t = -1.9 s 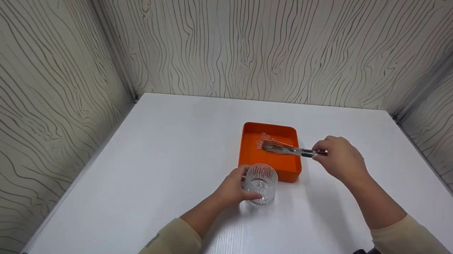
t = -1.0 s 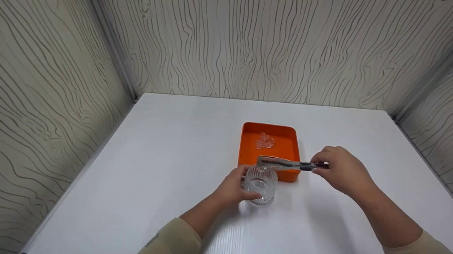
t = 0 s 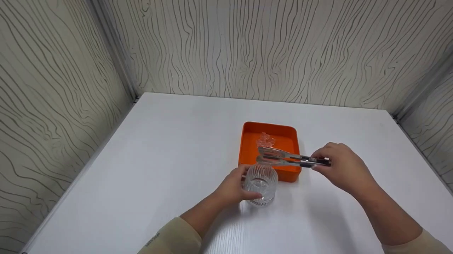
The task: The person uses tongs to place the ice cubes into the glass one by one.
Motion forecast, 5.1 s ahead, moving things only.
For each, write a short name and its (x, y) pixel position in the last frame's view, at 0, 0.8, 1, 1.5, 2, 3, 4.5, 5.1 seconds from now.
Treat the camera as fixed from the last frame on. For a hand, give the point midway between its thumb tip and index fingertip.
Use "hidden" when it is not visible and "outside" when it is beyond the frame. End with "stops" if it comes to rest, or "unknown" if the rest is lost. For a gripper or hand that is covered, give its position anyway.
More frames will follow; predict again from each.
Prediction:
metal tongs: (297, 160) (300, 148) (299, 148) (297, 147) (296, 148) (296, 150) (296, 153) (292, 153)
right hand: (318, 172) (320, 160) (318, 160) (314, 159) (311, 159) (310, 159) (309, 160) (307, 160)

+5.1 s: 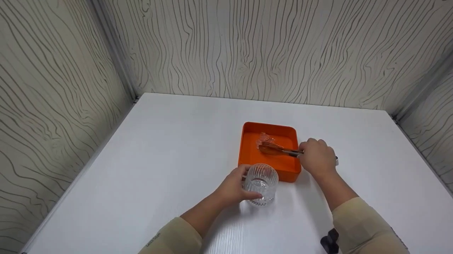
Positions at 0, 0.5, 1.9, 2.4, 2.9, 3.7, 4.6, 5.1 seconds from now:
metal tongs: (292, 153) (295, 152) (302, 152) (301, 162) (297, 169) (297, 170) (296, 153) (291, 150)
clear ice cube: (263, 147) (265, 145) (268, 146) (265, 158) (261, 168) (261, 190) hidden hidden
right hand: (307, 160) (308, 160) (322, 164) (322, 174) (319, 180) (317, 181) (316, 166) (305, 160)

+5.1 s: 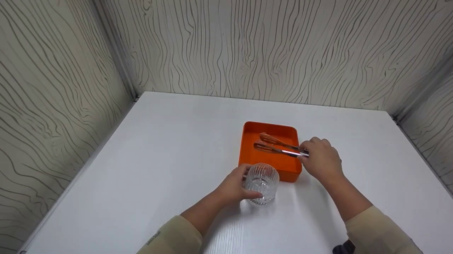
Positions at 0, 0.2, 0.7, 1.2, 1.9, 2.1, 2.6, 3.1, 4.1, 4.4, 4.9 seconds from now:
metal tongs: (292, 150) (289, 151) (287, 151) (286, 152) (287, 154) (288, 153) (291, 150) (292, 149) (300, 161) (299, 159) (290, 151)
clear ice cube: (259, 147) (259, 147) (259, 147) (259, 147) (258, 148) (258, 146) (260, 142) (260, 143) (249, 145) stops
right hand: (306, 160) (304, 159) (300, 159) (299, 160) (300, 162) (301, 161) (307, 158) (310, 160) (322, 174) (319, 171) (308, 162)

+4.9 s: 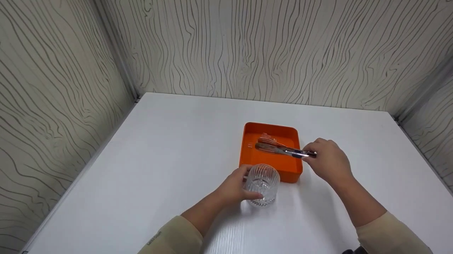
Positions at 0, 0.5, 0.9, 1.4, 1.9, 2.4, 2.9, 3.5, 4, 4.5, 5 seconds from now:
metal tongs: (290, 152) (284, 148) (279, 148) (277, 150) (276, 152) (278, 152) (282, 148) (290, 148) (297, 157) (302, 169) (301, 172)
clear ice cube: (249, 145) (249, 145) (249, 145) (249, 145) (248, 145) (249, 145) (250, 142) (256, 141) (261, 151) (266, 165) (261, 177)
right hand: (309, 163) (298, 158) (292, 158) (289, 159) (288, 160) (290, 159) (295, 157) (307, 159) (317, 169) (323, 180) (321, 183)

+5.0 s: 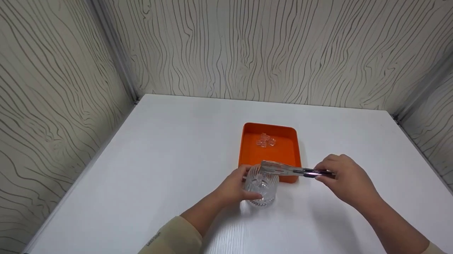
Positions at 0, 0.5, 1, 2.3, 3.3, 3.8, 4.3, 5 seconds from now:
metal tongs: (300, 171) (299, 169) (298, 164) (297, 145) (291, 150) stops
clear ice cube: (260, 177) (261, 191) hidden hidden hidden hidden hidden hidden
right hand: (320, 183) (319, 181) (317, 175) (311, 157) (305, 159) stops

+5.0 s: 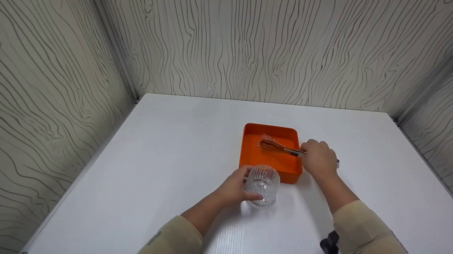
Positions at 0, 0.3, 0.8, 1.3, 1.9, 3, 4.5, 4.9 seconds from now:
metal tongs: (294, 152) (295, 150) (298, 150) (299, 155) (307, 168) (309, 172) (295, 144) (289, 147)
clear ice cube: (264, 145) (265, 142) (267, 143) (266, 148) (270, 164) (263, 191) hidden hidden
right hand: (307, 160) (310, 160) (316, 161) (320, 166) (328, 180) (329, 184) (310, 156) (302, 156)

